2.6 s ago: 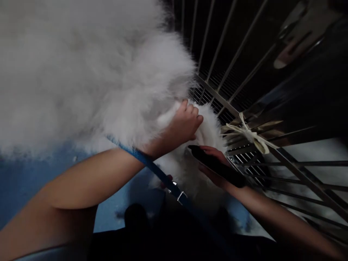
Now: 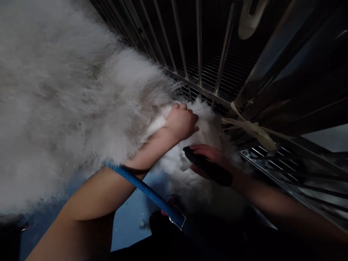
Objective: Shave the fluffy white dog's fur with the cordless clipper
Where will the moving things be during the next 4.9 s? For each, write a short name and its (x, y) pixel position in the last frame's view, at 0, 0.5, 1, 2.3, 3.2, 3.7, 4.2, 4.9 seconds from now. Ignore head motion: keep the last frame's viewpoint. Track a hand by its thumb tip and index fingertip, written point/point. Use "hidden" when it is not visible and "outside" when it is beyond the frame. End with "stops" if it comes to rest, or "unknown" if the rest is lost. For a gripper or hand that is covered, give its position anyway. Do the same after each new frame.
black cordless clipper: (208, 166) (195, 180) (212, 174) (213, 167) (219, 171) (203, 177) (213, 180) (197, 184)
left hand: (197, 129)/(191, 124) (198, 128)/(191, 124) (198, 127)/(191, 124) (199, 139)/(198, 137) (200, 143)/(200, 134) (199, 143)/(199, 135) (200, 141)/(200, 133) (200, 140)/(199, 133)
right hand: (189, 170)/(189, 158) (187, 173)/(187, 164) (191, 170)/(190, 159) (202, 169)/(200, 156) (200, 171)/(202, 158) (194, 174)/(194, 165) (194, 173)/(195, 165) (189, 175)/(184, 168)

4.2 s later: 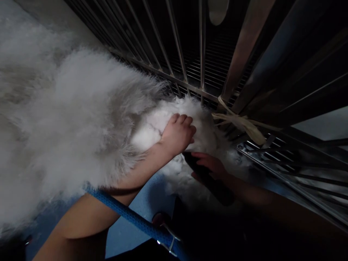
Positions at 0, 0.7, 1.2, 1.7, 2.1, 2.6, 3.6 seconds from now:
black cordless clipper: (208, 179) (193, 184) (186, 178) (209, 158) (210, 160) (213, 157) (200, 182)
right hand: (188, 173)/(188, 164) (183, 175)/(178, 169) (188, 177)/(180, 168) (196, 163)/(196, 152) (197, 164)/(194, 152) (196, 163)/(197, 150) (191, 181)/(189, 170)

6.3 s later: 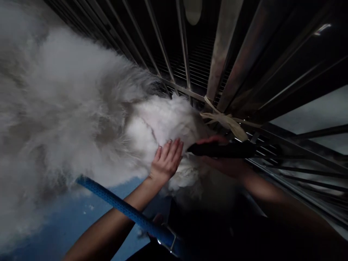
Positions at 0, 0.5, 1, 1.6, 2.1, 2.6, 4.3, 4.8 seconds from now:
black cordless clipper: (222, 150) (199, 159) (207, 161) (204, 157) (202, 166) (203, 171) (201, 128) (191, 137)
left hand: (181, 155)/(182, 143) (178, 146)/(174, 130) (180, 146)/(173, 129) (176, 143)/(173, 129) (176, 142)/(175, 131) (176, 142)/(176, 133) (180, 139)/(172, 133) unknown
right hand: (200, 158)/(201, 146) (192, 161)/(188, 152) (194, 163)/(188, 154) (193, 161)/(189, 151) (189, 168)/(188, 156) (184, 173)/(187, 160) (181, 138)/(180, 125) (179, 143)/(177, 131)

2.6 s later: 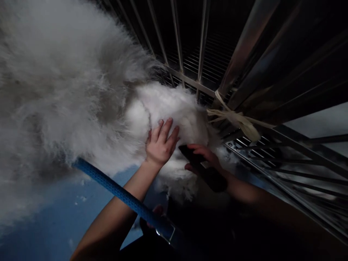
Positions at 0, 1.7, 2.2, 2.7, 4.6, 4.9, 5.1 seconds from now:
black cordless clipper: (203, 169) (211, 124) (198, 133) (205, 134) (210, 150) (206, 157) (208, 154)
right hand: (184, 170)/(188, 157) (186, 134)/(186, 120) (183, 138)/(183, 126) (190, 139)/(193, 127) (195, 151)/(200, 142) (191, 157)/(194, 146) (196, 158)/(199, 148)

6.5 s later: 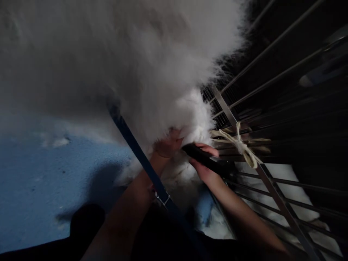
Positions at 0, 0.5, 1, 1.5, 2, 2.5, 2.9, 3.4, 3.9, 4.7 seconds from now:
black cordless clipper: (209, 161) (204, 165) (199, 170) (208, 176) (203, 172) (208, 174) (211, 176) (195, 169) (200, 174) (187, 170)
left hand: (183, 134)/(178, 130) (184, 134)/(179, 130) (184, 133)/(177, 132) (185, 142)/(177, 133) (181, 143)/(180, 137) (183, 140)/(179, 136) (183, 141)/(180, 137) (186, 132)/(183, 137) (190, 133)/(187, 135) unknown
right hand: (190, 162)/(202, 153) (187, 163)/(199, 155) (182, 170)/(190, 158) (191, 173)/(199, 163) (189, 168)/(196, 156) unknown

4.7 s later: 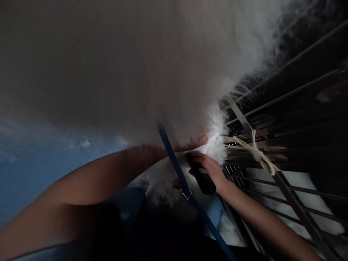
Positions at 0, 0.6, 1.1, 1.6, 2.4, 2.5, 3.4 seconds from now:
black cordless clipper: (201, 174) (215, 165) (213, 179) (220, 170) (209, 174) (206, 176) (215, 191)
right hand: (194, 169)/(194, 160) (204, 167)/(208, 157) (204, 172)/(203, 163) (206, 171)/(207, 160) (201, 176)/(201, 165) (199, 181)/(198, 169) (207, 192)/(208, 181)

